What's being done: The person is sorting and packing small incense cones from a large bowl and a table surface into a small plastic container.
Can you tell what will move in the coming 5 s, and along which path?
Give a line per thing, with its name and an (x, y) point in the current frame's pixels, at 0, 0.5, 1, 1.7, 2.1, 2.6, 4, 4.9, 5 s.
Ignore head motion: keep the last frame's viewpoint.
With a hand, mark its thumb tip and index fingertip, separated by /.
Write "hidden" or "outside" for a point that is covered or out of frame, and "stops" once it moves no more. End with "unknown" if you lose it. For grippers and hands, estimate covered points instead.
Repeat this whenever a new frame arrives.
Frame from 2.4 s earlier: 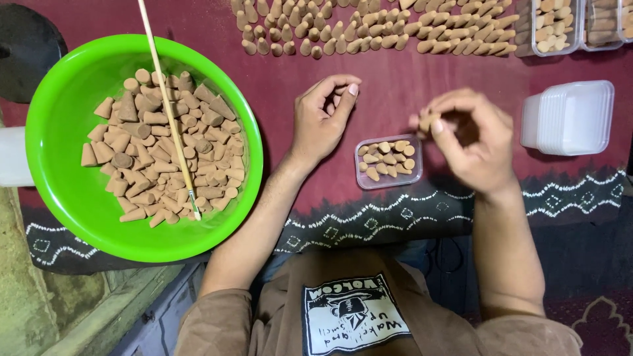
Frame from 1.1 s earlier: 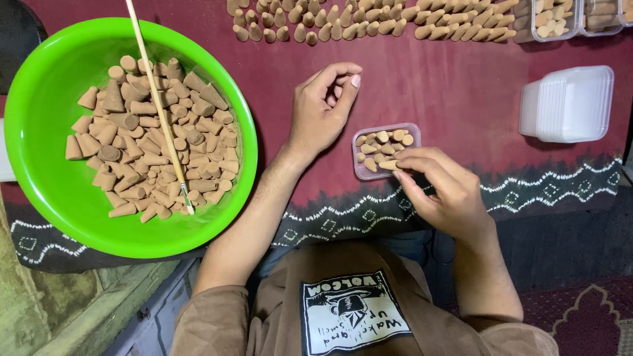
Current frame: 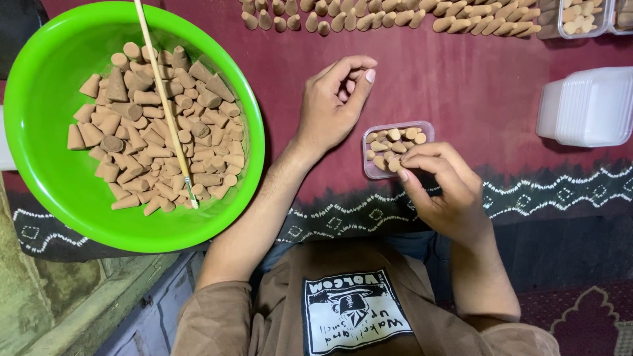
tan incense cone: (395, 165) (385, 151) hidden hidden hidden hidden hidden hidden hidden
tan incense cone: (442, 25) (442, 25) (442, 25) (442, 25) (438, 33) (434, 140) (394, 158) stops
tan incense cone: (459, 26) (459, 26) (459, 26) (459, 26) (459, 26) (459, 26) (459, 26) (451, 86) (457, 109)
left hand: (371, 76)/(376, 68) (369, 76)/(374, 68) (370, 76)/(374, 68) (370, 75)/(375, 68) (370, 74)/(375, 67) (388, 98)/(392, 80) stops
right hand: (400, 169)/(406, 162) (394, 157)/(389, 149) (385, 158)/(385, 148) (458, 46)/(463, 27) (441, 37)/(451, 37) (430, 145)/(436, 130) (461, 85)/(464, 75) (453, 90)/(463, 86) (457, 112)/(473, 95)

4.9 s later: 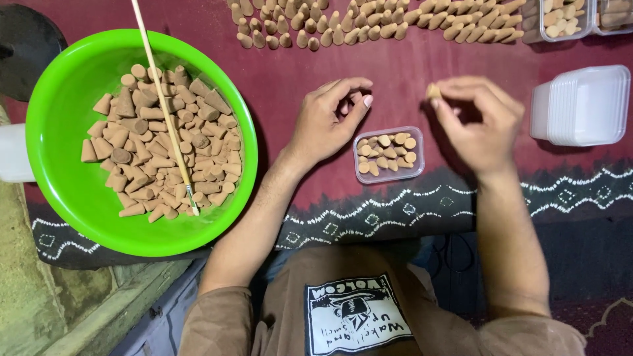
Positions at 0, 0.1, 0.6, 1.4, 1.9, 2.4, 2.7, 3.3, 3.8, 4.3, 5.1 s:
tan incense cone: (433, 92) (438, 113) (426, 164) (381, 164) (373, 162) stops
tan incense cone: (452, 33) (452, 33) (452, 33) (452, 33) (452, 33) (452, 33) (452, 33) (452, 33) (445, 45) (437, 58) (391, 161)
left hand: (368, 100)/(370, 88) (370, 103)/(373, 91) (380, 169)/(383, 157) (362, 187)/(365, 177) (358, 186)/(363, 177) (357, 186)/(363, 178) (357, 186)/(363, 178) (359, 191)/(369, 177) stops
right hand: (435, 95)/(445, 91) (440, 116)/(451, 99) (423, 167)/(435, 164) (387, 167)/(386, 170) (377, 168)/(376, 170) (374, 168)/(375, 166) (373, 168)/(374, 168) (383, 171)/(381, 169) (437, 41)/(439, 25) (443, 52)/(447, 50) (400, 170)/(394, 160)

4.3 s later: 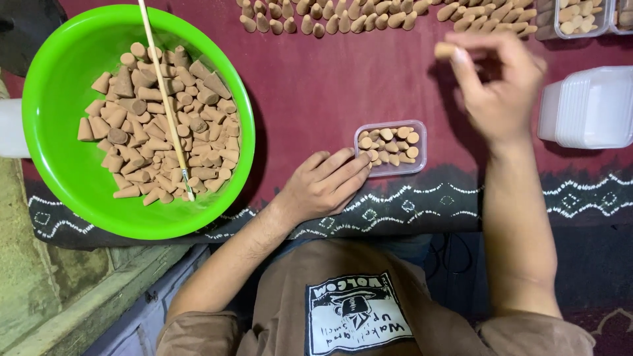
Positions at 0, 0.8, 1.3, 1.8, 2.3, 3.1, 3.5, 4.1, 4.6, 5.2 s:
tan incense cone: (446, 50) (393, 155) (384, 167) stops
tan incense cone: hidden hidden hidden hidden hidden hidden (412, 21) (372, 41) (427, 100) (412, 148)
left hand: (357, 179)/(366, 169) (358, 184)/(369, 170) (358, 184)/(369, 168) (358, 184)/(370, 168) (359, 183)/(370, 169) (364, 184)/(358, 161) (361, 182)/(357, 155) (355, 174)/(350, 153) (363, 171)/(356, 151) (365, 171)/(357, 150)
right hand: (453, 44)/(457, 41) (402, 164)/(396, 154) (388, 180)/(387, 176) (382, 179)/(382, 174) (399, 177)/(393, 175) (461, 23)/(464, 8) (416, 37)/(419, 25) (375, 48)/(375, 32) (431, 124)/(413, 97) (412, 158)/(417, 155)

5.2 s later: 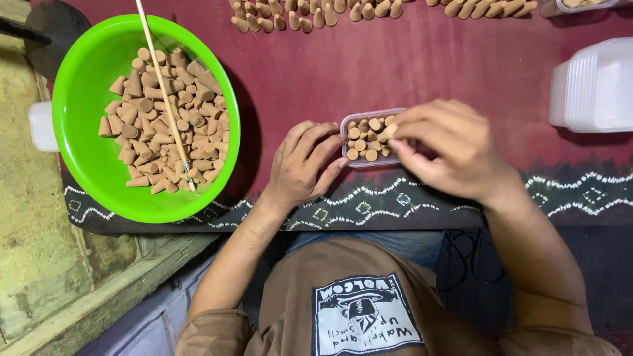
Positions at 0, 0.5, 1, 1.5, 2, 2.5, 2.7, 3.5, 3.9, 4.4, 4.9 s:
tan incense cone: (390, 131) (370, 134) (368, 138) stops
tan incense cone: hidden hidden hidden hidden hidden hidden hidden (391, 113) (380, 137) (347, 127) (345, 129)
tan incense cone: hidden hidden hidden hidden hidden hidden hidden (380, 126) (366, 151) (305, 163) (297, 168)
left hand: (346, 156)/(338, 136) (341, 159)/(340, 135) (340, 159)/(339, 136) (344, 76)/(343, 54) (368, 4)/outside outside outside/(370, 1) (372, 112)/(375, 103) (359, 136)/(365, 127) (297, 151)/(292, 139) (289, 158)/(286, 146)
right hand: (392, 141)/(395, 138) (371, 150)/(370, 148) (371, 152)/(369, 146) (384, 149)/(373, 144) (429, 120)/(426, 119) (428, 114)/(425, 115) (427, 114)/(424, 115) (400, 129)/(405, 98) (386, 140)/(389, 129) (357, 130)/(358, 127) (354, 134)/(354, 133)

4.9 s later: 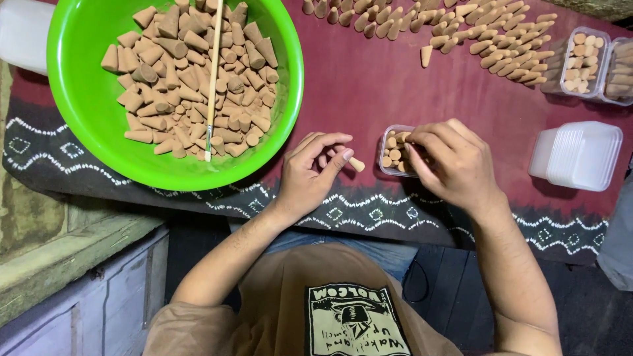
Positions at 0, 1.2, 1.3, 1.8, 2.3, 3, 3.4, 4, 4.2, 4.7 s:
tan incense cone: (355, 163) (426, 150) (433, 152) (453, 163) (443, 156) (450, 154) (453, 152) (447, 155) (442, 163) (432, 165)
left hand: (349, 151)/(349, 139) (422, 132)/(419, 121) (430, 134)/(426, 124) (415, 185)/(407, 139) (402, 169)/(399, 148) (398, 167)/(396, 148) (400, 172)/(397, 146) (396, 171)/(398, 142) stops
right hand: (411, 144)/(413, 142) (421, 159)/(431, 146) (427, 158)/(437, 149) (457, 165)/(462, 157) (439, 159)/(440, 156) (456, 155)/(460, 152) (451, 157)/(440, 153) (438, 153)/(449, 154) (435, 165)/(441, 167) (431, 173)/(429, 170)

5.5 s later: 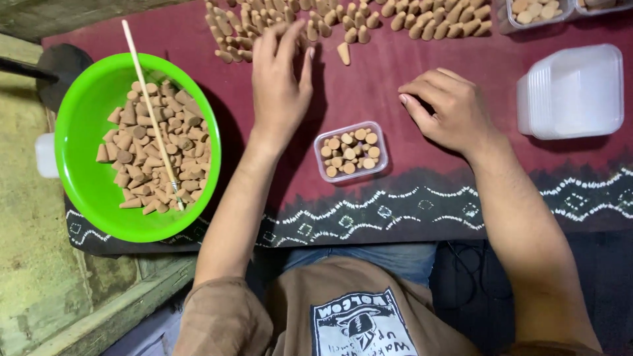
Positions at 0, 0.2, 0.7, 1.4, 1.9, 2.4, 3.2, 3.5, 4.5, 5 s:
tan incense cone: hidden hidden hidden (360, 96) (363, 105) (374, 106) (364, 157) (359, 159) stops
tan incense cone: hidden hidden hidden (363, 89) (363, 96) (362, 102) (386, 97) (386, 97) (395, 98) (379, 122)
tan incense cone: hidden hidden hidden (357, 106) (359, 116) (356, 117) (346, 125) (346, 125) (345, 123) (333, 91)
left hand: (309, 49)/(300, 20) (322, 34)/(315, 9) (308, 34)/(317, 28) (351, 96)/(353, 86) (354, 107)/(356, 93) (354, 109)/(353, 94) (354, 105)/(356, 95) (350, 102)/(354, 94) (346, 128)/(353, 118) (332, 95)/(340, 82)
right hand: (405, 93)/(403, 93) (406, 95)/(405, 93) (408, 93)/(406, 92) (387, 112)/(396, 90) (364, 114)/(368, 100) (379, 104)/(375, 94) (363, 159)/(363, 157) (364, 162)/(361, 160) (391, 99)/(393, 88) (382, 126)/(389, 118)

